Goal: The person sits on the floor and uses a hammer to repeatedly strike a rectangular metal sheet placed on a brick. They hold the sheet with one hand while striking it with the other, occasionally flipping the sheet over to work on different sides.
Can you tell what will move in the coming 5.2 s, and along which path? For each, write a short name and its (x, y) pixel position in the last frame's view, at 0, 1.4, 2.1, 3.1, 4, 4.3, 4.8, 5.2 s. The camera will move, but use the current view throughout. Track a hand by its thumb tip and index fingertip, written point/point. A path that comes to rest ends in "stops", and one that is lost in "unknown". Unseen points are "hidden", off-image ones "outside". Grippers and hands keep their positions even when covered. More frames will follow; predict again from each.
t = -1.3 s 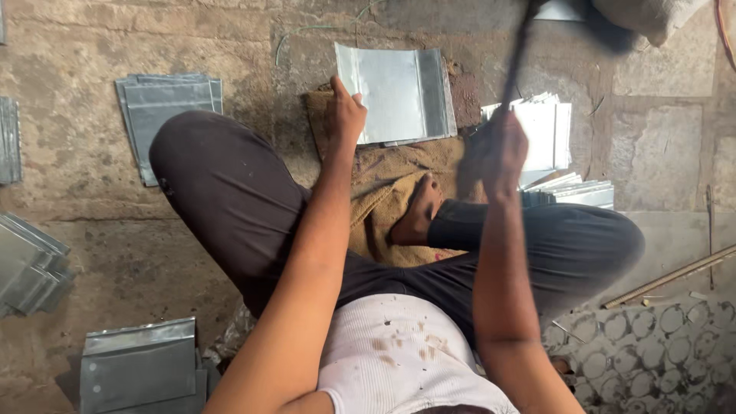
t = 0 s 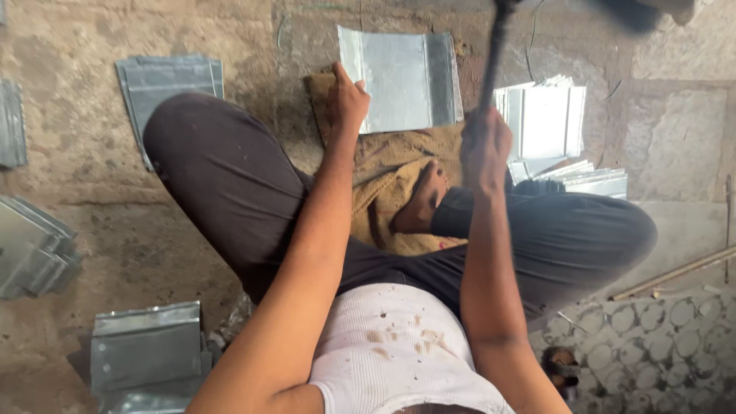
ball-peen hammer: (495, 58) (468, 85) (486, 104) (439, 153) (499, 111) (453, 140) (542, 109) (578, 210)
galvanized metal sheet with bent edges: (400, 80) (400, 91) (400, 68) (407, 98) (378, 77) (381, 82) (388, 80) (387, 77)
left hand: (359, 87)/(340, 73) (365, 90)/(349, 79) (364, 78)/(350, 68) (361, 88)/(328, 78) (355, 74)/(326, 86) (361, 71)/(329, 79) stops
right hand: (492, 119)/(473, 134) (460, 118)/(450, 138) (484, 134)/(467, 155) (443, 153)/(432, 172) (460, 155)/(467, 158) (438, 170)/(437, 186) (526, 166)/(508, 173) (521, 196)/(507, 197)

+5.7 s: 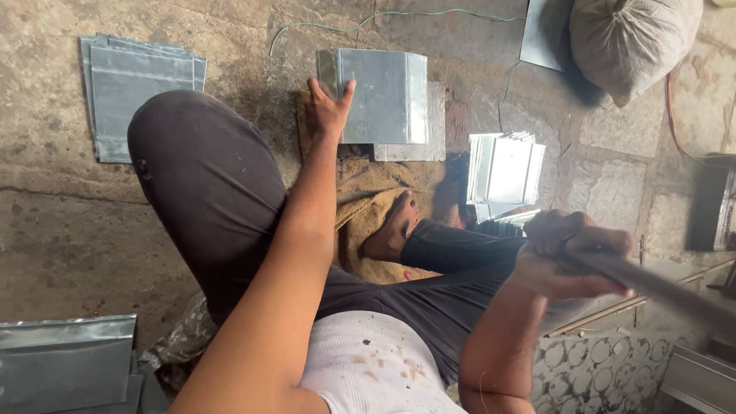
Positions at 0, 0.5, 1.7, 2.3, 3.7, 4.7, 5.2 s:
ball-peen hammer: (667, 293) (497, 130) (448, 156) (467, 163) (519, 169) (443, 118) (455, 119)
galvanized metal sheet with bent edges: (373, 97) (374, 98) (380, 103) (381, 113) (381, 117) (377, 116) (378, 101)
left hand: (354, 84)/(317, 82) (355, 87)/(316, 82) (357, 88)/(326, 93) (357, 94)/(328, 100) (354, 104)/(325, 109) (349, 100)/(320, 104) (355, 81)/(320, 82)
right hand: (598, 278)/(568, 247) (486, 190)/(468, 195) (445, 188)/(438, 194) (452, 187)/(441, 187) (494, 181)/(477, 177) (439, 141)/(428, 159) (445, 160)/(431, 177)

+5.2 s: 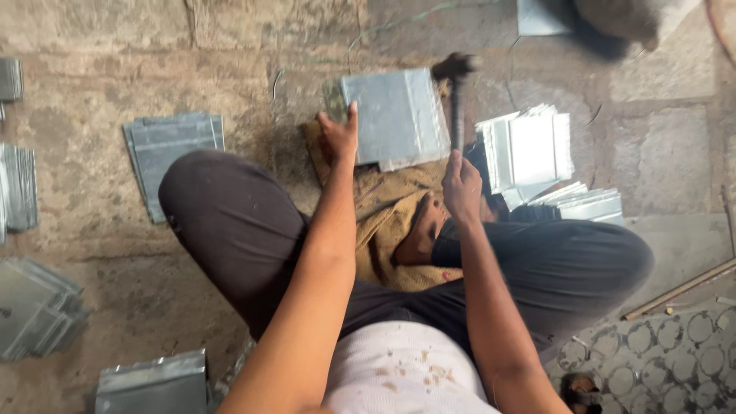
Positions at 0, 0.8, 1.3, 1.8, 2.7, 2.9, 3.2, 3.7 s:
ball-peen hammer: (457, 115) (452, 151) (436, 160) (437, 145) (426, 153) (428, 175) (442, 175) (430, 162)
galvanized metal sheet with bent edges: (385, 117) (373, 102) (372, 101) (377, 113) (393, 137) (385, 155) (389, 149) (372, 117)
left hand: (358, 105)/(329, 114) (342, 93)/(317, 109) (342, 95)/(316, 112) (350, 128)/(336, 149) (339, 154)/(326, 159) (345, 136)/(325, 137) (362, 134)/(341, 135) (346, 127)/(338, 128)
right hand: (456, 157)/(449, 177) (450, 184)/(443, 196) (445, 187)/(439, 199) (433, 169)/(423, 177) (406, 177)/(425, 173) (415, 182)/(416, 187) (436, 185)/(436, 193) (423, 183)/(426, 176)

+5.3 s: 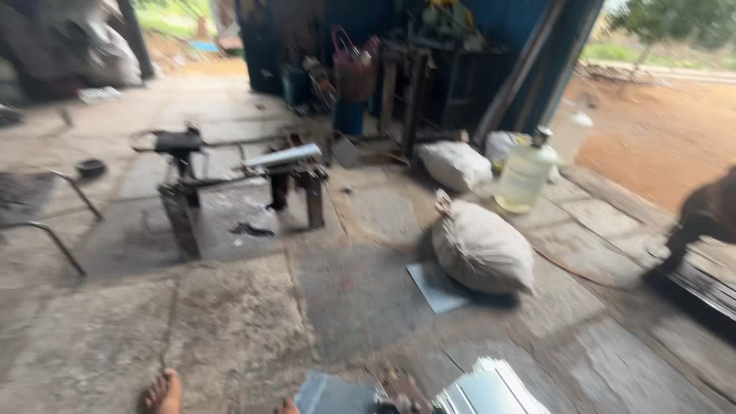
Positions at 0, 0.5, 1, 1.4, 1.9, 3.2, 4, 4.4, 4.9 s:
ball-peen hammer: hidden (387, 381) (367, 408) (440, 360) (392, 411) (380, 381) (407, 347) (528, 402) (538, 335)
galvanized metal sheet with bent edges: (336, 398) (330, 371) (334, 363) (331, 367) (327, 365) (330, 370) (339, 367) (348, 371) (348, 378)
left hand: (329, 386)/(287, 362) (319, 366)/(283, 380) (314, 364)/(281, 379) (312, 365)/(282, 380) (308, 364)/(281, 383) (310, 369)/(288, 387) (316, 369)/(289, 383) (323, 375)/(304, 393) (322, 381)/(297, 398)

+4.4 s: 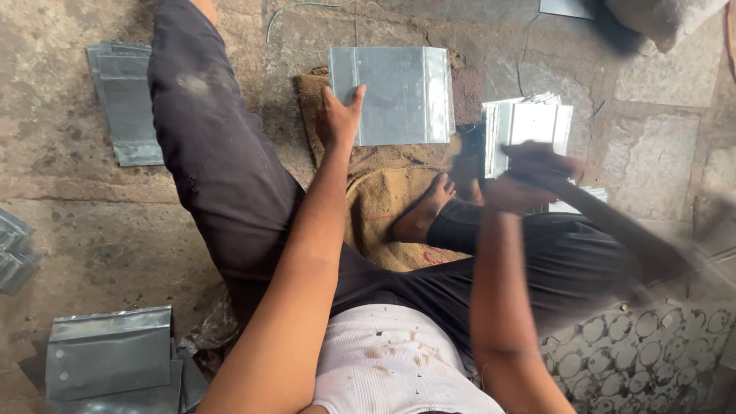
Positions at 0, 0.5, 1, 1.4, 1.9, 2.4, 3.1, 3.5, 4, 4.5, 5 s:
ball-peen hammer: (604, 216) (685, 169) (587, 87) (476, 103) (451, 93) (478, 95) (455, 121) (442, 139) (434, 137) (446, 103) (450, 120)
galvanized metal sheet with bent edges: (389, 95) (388, 103) (387, 103) (391, 101) (388, 99) (384, 75) (376, 72) (375, 67) (364, 59) (377, 69) (361, 80)
left hand: (363, 89)/(333, 97) (360, 95)/(326, 100) (361, 97)/(326, 99) (364, 91)/(334, 98) (359, 87)/(329, 95) (354, 67)/(321, 73) (347, 60)/(318, 71) (345, 49)/(318, 60) (337, 52)/(309, 67) (353, 63)/(319, 64) (320, 80)/(291, 83)
right hand: (556, 191)/(546, 161) (668, 185)/(631, 141) (571, 134)/(544, 141) (485, 140)/(474, 144) (465, 119)/(455, 138) (466, 147)/(451, 166) (465, 157)/(450, 176) (449, 172)/(440, 183) (440, 170)/(434, 185) (447, 141)/(432, 157) (425, 146)/(428, 144)

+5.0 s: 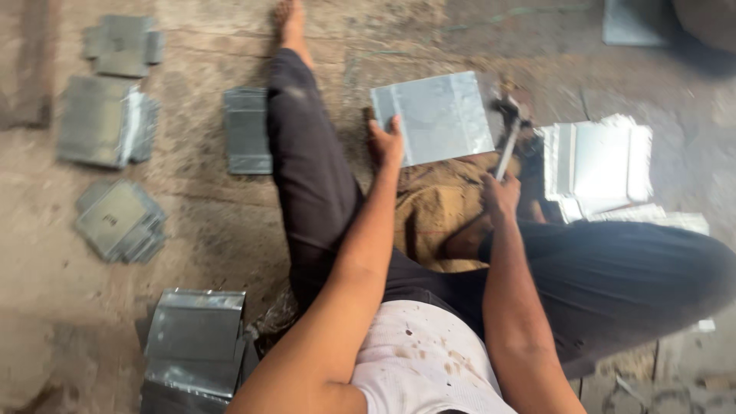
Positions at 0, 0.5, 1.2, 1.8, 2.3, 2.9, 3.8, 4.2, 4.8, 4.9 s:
ball-peen hammer: (507, 146) (494, 149) (489, 147) (472, 125) (483, 133) (491, 167) (491, 167) (491, 167) (527, 159) (530, 152)
galvanized metal sheet with bent edges: (432, 118) (409, 53) (263, 169) (270, 132) stops
galvanized metal sheet with two ridges: hidden hidden hidden hidden hidden (645, 301) (611, 145) (438, 139) (425, 119) (427, 111)
left hand: (397, 117)/(375, 120) (330, 78)/(317, 76) (238, 199)/(234, 209) (315, 211)/(303, 219) (303, 188)/(296, 187) (343, 182)/(333, 171) (433, 161)/(438, 163) (401, 154)/(394, 140) (399, 118)/(374, 105) (405, 117)/(373, 101)
right hand: (486, 173)/(490, 173) (477, 174)/(486, 169) (469, 180)/(484, 169) (450, 170)/(464, 165) (453, 171)/(480, 155) (606, 245)/(665, 256) (603, 184)/(607, 186) (475, 185)/(478, 192) (501, 206)/(505, 211) (509, 207)/(514, 204)

